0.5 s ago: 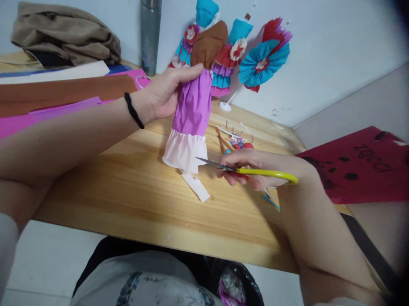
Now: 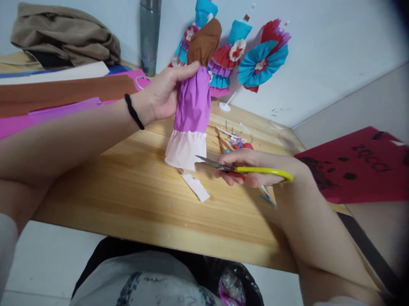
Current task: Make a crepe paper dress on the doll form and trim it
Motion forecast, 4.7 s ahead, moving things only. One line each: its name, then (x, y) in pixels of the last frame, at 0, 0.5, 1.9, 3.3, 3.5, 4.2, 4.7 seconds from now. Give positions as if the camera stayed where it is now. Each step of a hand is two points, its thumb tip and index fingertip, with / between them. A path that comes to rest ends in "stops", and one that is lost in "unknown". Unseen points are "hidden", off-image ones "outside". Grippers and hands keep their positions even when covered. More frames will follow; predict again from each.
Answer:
left hand: (196, 63)/(204, 68) (197, 65)/(205, 74) (199, 70)/(202, 74) (207, 66)/(210, 74) (208, 67)/(208, 73) (211, 69)/(211, 78) (212, 71)/(212, 78)
right hand: (247, 189)/(222, 182) (247, 190)/(216, 179) (235, 196)/(222, 177) (238, 190)/(224, 178) (234, 189)/(224, 179) (231, 192)/(218, 181) (229, 190)/(219, 180)

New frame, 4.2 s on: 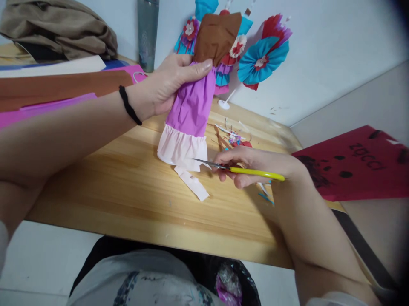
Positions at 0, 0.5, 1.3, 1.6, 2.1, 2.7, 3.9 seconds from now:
left hand: (211, 64)/(212, 73) (212, 66)/(212, 73) (215, 68)/(212, 77) (214, 69)/(212, 77) (213, 68)/(209, 78) (214, 73)/(206, 80) (218, 74)/(202, 81)
right hand: (230, 191)/(217, 179) (228, 189)/(218, 179) (230, 195)/(216, 178) (232, 197)/(218, 179) (228, 193)/(222, 178) (228, 190)/(222, 178) (222, 191)/(214, 180)

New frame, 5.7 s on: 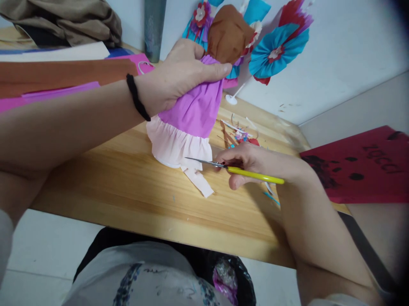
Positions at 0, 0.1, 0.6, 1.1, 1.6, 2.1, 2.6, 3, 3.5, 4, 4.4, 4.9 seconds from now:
doll form with brown, purple and pale pink paper dress: (200, 99) (200, 99) (199, 101) (199, 100) (202, 93) (204, 88) (203, 91) (202, 92) (200, 93) (201, 95) (205, 96) (205, 97)
yellow-handled scissors: (236, 171) (236, 171) (235, 173) (241, 170) (248, 169) (242, 165) (233, 167) (234, 167) (237, 170) stops
left hand: (229, 70)/(216, 76) (230, 70)/(216, 76) (232, 70)/(218, 76) (223, 72)/(209, 76) (230, 61)/(207, 70) (235, 48)/(207, 63) (232, 53)/(205, 67) (232, 49)/(215, 69) (231, 50)/(215, 70) (229, 58)/(208, 72) (235, 57)/(207, 72) (236, 59)/(205, 72)
right hand: (226, 192)/(222, 177) (224, 191)/(225, 178) (219, 188)/(226, 180) (229, 189)/(228, 178) (240, 190)/(232, 177) (228, 181)/(229, 171) (222, 184)/(208, 169) (223, 185)/(212, 173) (227, 188)/(213, 177) (231, 188)/(219, 176) (233, 194)/(222, 180) (232, 194)/(222, 180)

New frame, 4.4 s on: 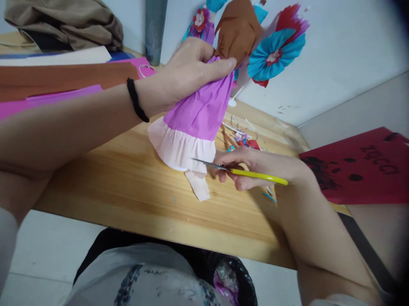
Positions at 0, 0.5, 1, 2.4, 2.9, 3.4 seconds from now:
doll form with brown, purple and pale pink paper dress: (204, 99) (205, 100) (204, 100) (201, 95) (200, 91) (207, 90)
left hand: (233, 62)/(207, 76) (235, 63)/(205, 76) (233, 64)/(202, 75) (227, 62)/(209, 71) (226, 57)/(212, 68) (235, 47)/(218, 66)
right hand: (233, 194)/(222, 181) (232, 194)/(222, 181) (234, 194)/(219, 181) (234, 194)/(224, 180) (222, 183)/(220, 177) (222, 183)/(218, 176)

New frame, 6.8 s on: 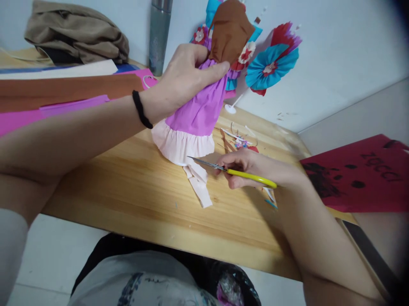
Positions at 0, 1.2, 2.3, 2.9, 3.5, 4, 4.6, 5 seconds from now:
doll form with brown, purple and pale pink paper dress: (201, 99) (199, 92) (196, 85) (208, 90) (206, 91) (208, 91) (209, 93) (199, 108)
yellow-handled scissors: (235, 173) (231, 175) (224, 168) (223, 172) stops
left hand: (225, 67)/(203, 77) (228, 65)/(213, 72) (219, 88)/(218, 71) (223, 97)/(220, 71) (184, 105)/(181, 78) (214, 101)/(213, 69) (229, 79)/(224, 75) unknown
right hand: (224, 191)/(220, 181) (217, 182)/(223, 177) (214, 167)/(225, 165) (221, 169)/(222, 163) unknown

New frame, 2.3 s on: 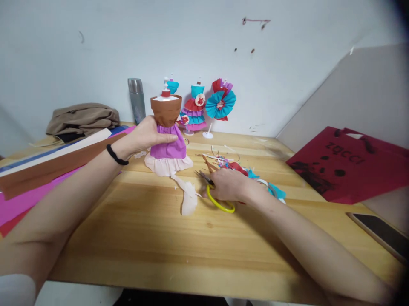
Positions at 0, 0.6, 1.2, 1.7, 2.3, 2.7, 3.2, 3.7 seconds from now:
doll form with brown, purple and pale pink paper dress: (167, 136) (179, 135) (178, 136) (178, 137) (179, 137) (177, 148) (175, 159) (172, 164)
yellow-handled scissors: (215, 192) (215, 196) (215, 196) (216, 196) (215, 196) (217, 196) (217, 200) (215, 195)
left hand: (180, 137)/(178, 126) (186, 141)/(182, 123) (164, 150)/(158, 131) (178, 146)/(176, 124) (187, 129)/(184, 126) unknown

